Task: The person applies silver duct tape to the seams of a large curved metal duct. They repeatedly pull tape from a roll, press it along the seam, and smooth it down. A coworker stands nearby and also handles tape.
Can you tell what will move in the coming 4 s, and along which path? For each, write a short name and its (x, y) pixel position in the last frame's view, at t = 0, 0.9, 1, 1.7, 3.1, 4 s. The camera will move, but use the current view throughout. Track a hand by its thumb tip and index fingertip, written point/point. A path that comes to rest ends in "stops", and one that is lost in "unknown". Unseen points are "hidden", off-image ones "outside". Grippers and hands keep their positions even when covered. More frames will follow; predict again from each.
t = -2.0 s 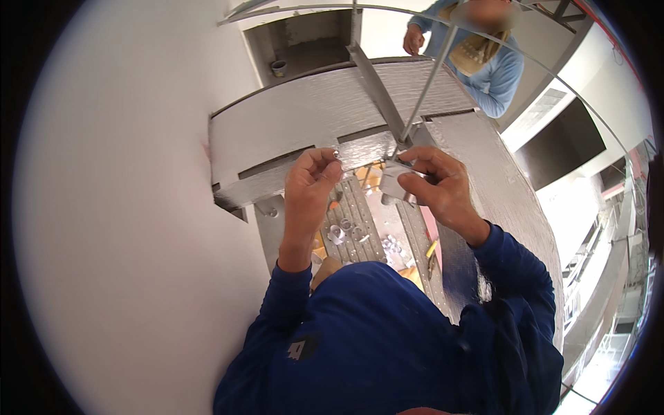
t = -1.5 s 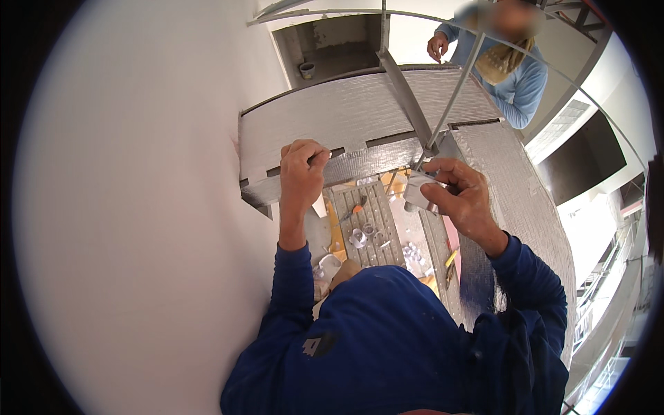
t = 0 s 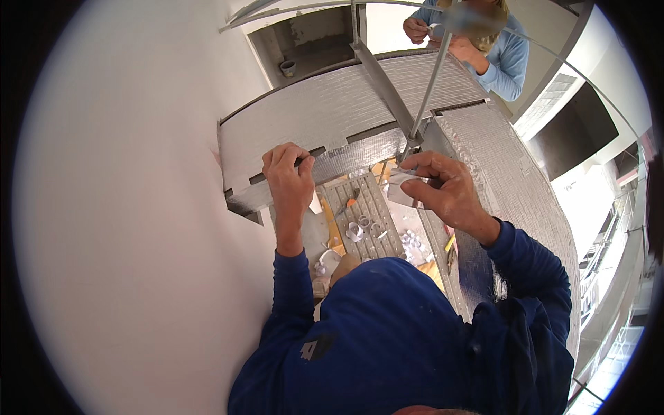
left hand: (310, 160)/(306, 157) (308, 160)/(301, 152) (308, 160)/(302, 153) (310, 159)/(306, 158) (334, 175)/(329, 163) (385, 181)/(385, 167)

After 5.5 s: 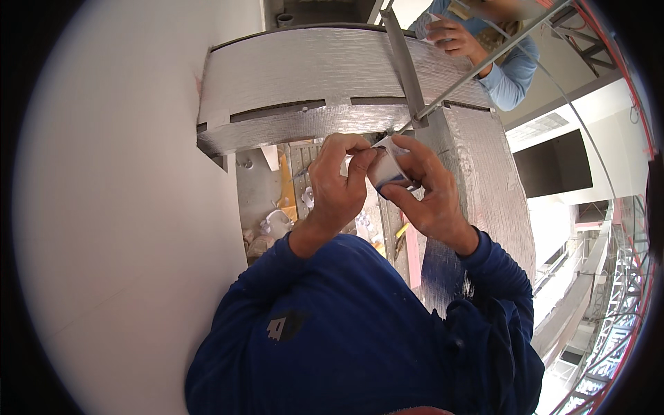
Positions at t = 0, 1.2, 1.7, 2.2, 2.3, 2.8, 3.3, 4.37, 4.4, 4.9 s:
roll of silver foil tape: (389, 168) (379, 163) (376, 176) (355, 167) (349, 166) (296, 92) (303, 144) (273, 151) stops
left hand: (367, 149)/(364, 147) (346, 155)/(353, 119) (354, 160)/(352, 130) (279, 120)/(277, 100) (278, 114)/(278, 98) (271, 117)/(276, 106) (279, 108)/(288, 104) (270, 102)/(268, 104) stops
right hand: (387, 191)/(396, 135) (395, 150)/(388, 111) (377, 153)/(368, 142) (354, 146)/(346, 137) (347, 145)/(338, 136) (278, 70)/(272, 67) (305, 122)/(294, 111) (281, 136)/(278, 139) stops

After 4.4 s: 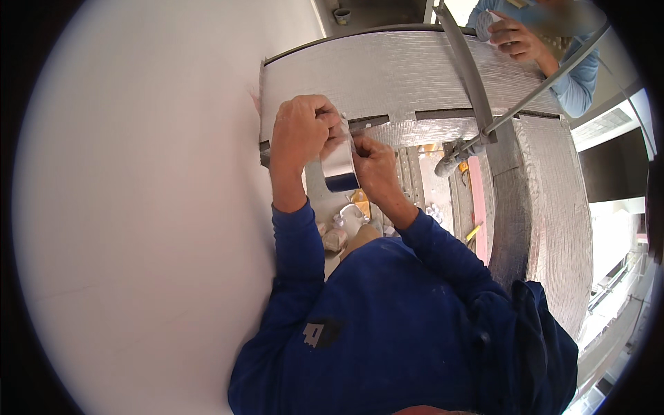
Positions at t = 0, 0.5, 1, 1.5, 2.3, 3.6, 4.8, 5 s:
roll of silver foil tape: (340, 166) (340, 164) (340, 163) (341, 164) (346, 170) (349, 176) stops
left hand: (333, 117)/(331, 119) (334, 113)/(330, 113) (332, 112)/(324, 110) (311, 127)/(319, 112) (325, 131)/(335, 118) (330, 132)/(340, 122) (324, 136)/(342, 125) (323, 140)/(341, 129)

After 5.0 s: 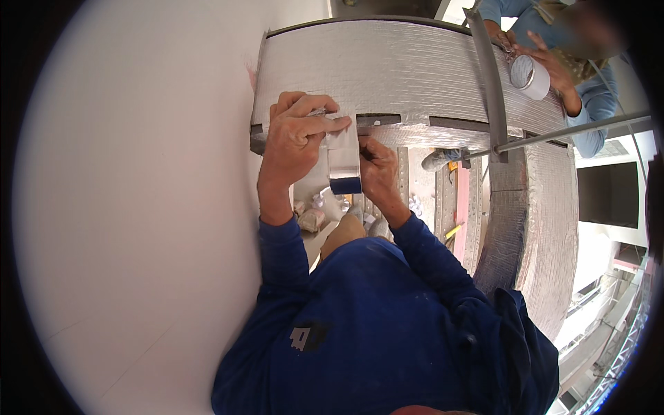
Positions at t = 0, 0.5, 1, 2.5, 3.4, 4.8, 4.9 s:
roll of silver foil tape: (344, 169) (344, 167) (344, 168) (351, 163) (350, 160) (378, 173) (380, 173)
left hand: (322, 129)/(345, 121) (346, 126)/(341, 120) (351, 132)/(342, 123) (354, 130)/(341, 117) (354, 128)/(341, 118) (341, 131)/(344, 140) (346, 130)/(354, 141)
right hand: (352, 152)/(347, 146) (352, 150)/(349, 149) (353, 150)/(350, 146) (356, 147)/(354, 147) (358, 146)/(355, 148) (380, 158)/(373, 150) (382, 158)/(375, 150)

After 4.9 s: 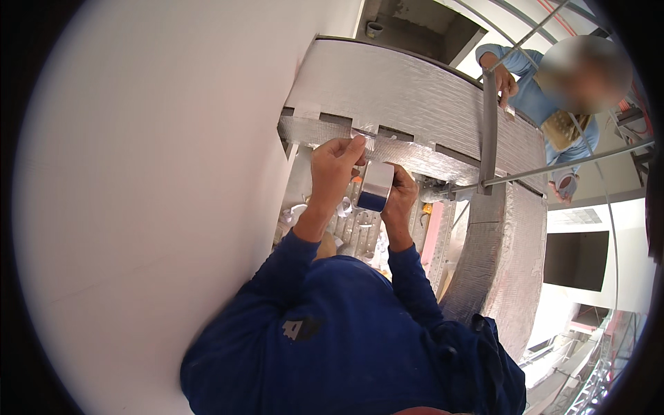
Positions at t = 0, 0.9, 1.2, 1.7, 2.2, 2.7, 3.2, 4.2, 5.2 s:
roll of silver foil tape: (376, 187) (388, 188) (388, 188) (388, 185) (392, 183) (394, 184) (393, 183) (395, 194) (394, 200)
left hand: (361, 139)/(363, 151) (371, 137)/(374, 151) (373, 138)/(374, 150) (373, 138)/(373, 149) (371, 139)/(370, 150) (358, 145)/(356, 152) (360, 136)/(359, 147) (355, 129)/(346, 149) (359, 114)/(348, 128)
right hand: (381, 174)/(376, 165) (391, 177)/(390, 166) (391, 176)/(390, 166) (393, 173)/(390, 163) (395, 171)/(395, 160) (392, 171)/(395, 163) (393, 171)/(395, 161) (396, 182)/(398, 170) (394, 185)/(397, 176)

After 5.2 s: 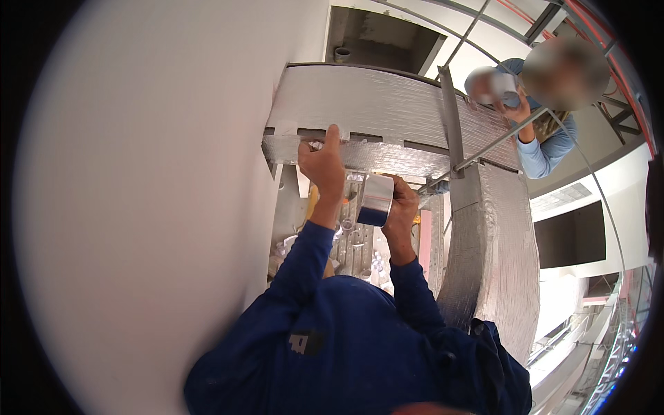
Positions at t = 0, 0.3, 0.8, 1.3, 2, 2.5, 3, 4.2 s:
roll of silver foil tape: (376, 200) (374, 202) (368, 199) (372, 200) (402, 205) (414, 206) stops
left hand: (333, 128)/(324, 142) (347, 130)/(326, 138) (321, 125)/(318, 133) (312, 148)/(322, 166) (368, 177)/(372, 183) (380, 177)/(383, 180) (386, 167)/(390, 168) (368, 162)/(375, 163)
right hand: (373, 187)/(375, 178) (373, 189)/(374, 180) (376, 189)/(373, 181) (385, 184)/(382, 180) (403, 192)/(407, 186) (414, 196)/(419, 187) (421, 197)/(424, 187) (415, 196)/(419, 185)

